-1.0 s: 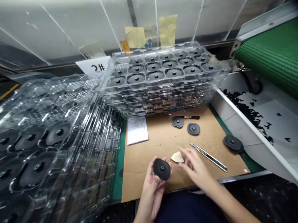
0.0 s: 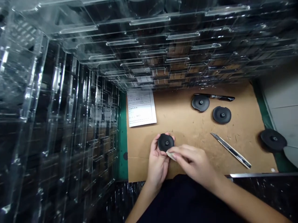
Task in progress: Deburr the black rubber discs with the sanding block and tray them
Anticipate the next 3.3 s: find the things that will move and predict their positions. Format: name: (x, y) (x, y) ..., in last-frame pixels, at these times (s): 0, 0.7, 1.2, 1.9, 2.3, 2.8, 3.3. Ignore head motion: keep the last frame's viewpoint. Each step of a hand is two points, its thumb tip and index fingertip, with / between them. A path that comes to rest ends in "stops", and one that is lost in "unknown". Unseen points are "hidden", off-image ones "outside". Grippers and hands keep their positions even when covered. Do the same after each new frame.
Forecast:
black rubber disc: (166, 143) (167, 144) (167, 144) (169, 161) (179, 172) (187, 191) hidden
cream wedge-shaped sanding block: (172, 155) (177, 132) (178, 146) (169, 162) (180, 199) (200, 194) (173, 212)
left hand: (166, 149)/(160, 136) (166, 150)/(160, 136) (166, 150)/(160, 135) (173, 165)/(169, 144) (185, 186)/(176, 156) (186, 210)/(175, 164) unknown
right hand: (176, 148)/(169, 146) (177, 136)/(171, 134) (178, 143)/(171, 142) (185, 167)/(174, 160) (196, 200)/(180, 192) (204, 204)/(188, 197) (199, 204)/(181, 204)

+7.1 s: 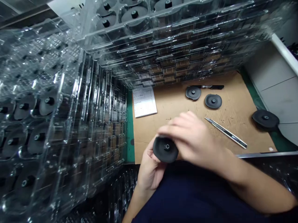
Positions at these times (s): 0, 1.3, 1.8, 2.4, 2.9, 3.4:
black rubber disc: (166, 149) (167, 151) (170, 161) (169, 152) (169, 147) (165, 148)
cream wedge-shaped sanding block: hidden (177, 147) (183, 138) (190, 129) (162, 134) (189, 131)
left hand: (163, 153)/(162, 135) (159, 162)/(161, 135) (162, 157)/(172, 138) (158, 158)/(169, 138) (162, 155)/(163, 133) (155, 160)/(161, 133)
right hand: (171, 137)/(160, 136) (183, 151)/(170, 145) (174, 148)/(160, 148) (189, 137)/(180, 130) (180, 140)/(169, 134) (188, 135)/(181, 128)

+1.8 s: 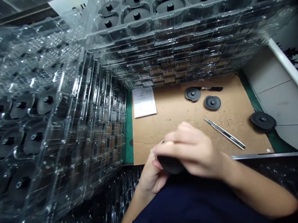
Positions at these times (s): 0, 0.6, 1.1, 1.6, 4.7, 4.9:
black rubber disc: (170, 162) (170, 152) (170, 148) (166, 148) (169, 147) (161, 145)
cream wedge-shaped sanding block: (184, 138) (190, 129) (163, 134) (190, 131) (165, 131) (183, 134)
left hand: (163, 157)/(172, 138) (159, 158)/(170, 138) (162, 155)/(163, 133) (156, 159)/(161, 133) (154, 150)/(163, 133) (147, 150)/(158, 132)
right hand: (175, 148)/(161, 148) (189, 137)/(180, 130) (181, 140)/(170, 134) (189, 135)/(181, 129) (174, 134)/(166, 132) (183, 131)/(179, 131)

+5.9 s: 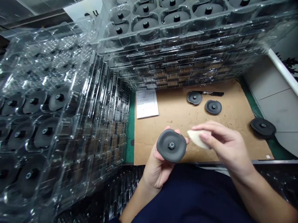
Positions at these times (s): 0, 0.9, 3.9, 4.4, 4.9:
black rubber disc: (171, 146) (178, 145) outside outside hidden
cream wedge-shaped sanding block: (198, 138) hidden (177, 137) (177, 137) (171, 143)
black rubber disc: hidden hidden hidden (217, 165) (156, 135)
left hand: (160, 150)/(168, 131) (184, 156)/(164, 134) (164, 138)/(165, 133) (212, 189)/(219, 162) (152, 138)/(150, 129)
right hand: (199, 134)/(191, 129) (196, 147)/(194, 133) unknown

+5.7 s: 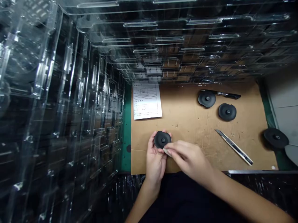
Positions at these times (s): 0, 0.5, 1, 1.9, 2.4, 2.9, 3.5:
cream wedge-shaped sanding block: (167, 152) (172, 146) (192, 189) outside (208, 198) (199, 167) (199, 156)
black rubber disc: (162, 141) (163, 142) (175, 159) (191, 184) (206, 206) (189, 176) (176, 153)
left hand: (163, 146)/(156, 133) (163, 148)/(156, 133) (180, 167)/(173, 142) unknown
right hand: (171, 144)/(165, 142) (176, 141)/(170, 140) (185, 173)/(172, 175) outside/(214, 222) (228, 213)/(199, 203) (212, 170)/(194, 166) (200, 153)/(196, 147)

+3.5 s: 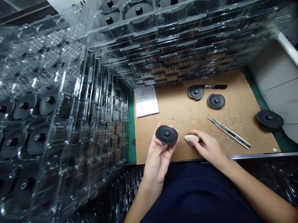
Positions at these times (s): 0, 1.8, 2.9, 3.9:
cream wedge-shaped sanding block: (191, 139) (182, 129) hidden (157, 157)
black rubber disc: (167, 135) (169, 153) (172, 150) (166, 147)
left hand: (159, 136)/(161, 124) (156, 155)/(168, 136) (158, 155)/(168, 136) (165, 150)/(161, 131)
right hand: (192, 137)/(190, 134) (186, 129)/(176, 126) (179, 138)/(166, 139) (175, 163)/(160, 156)

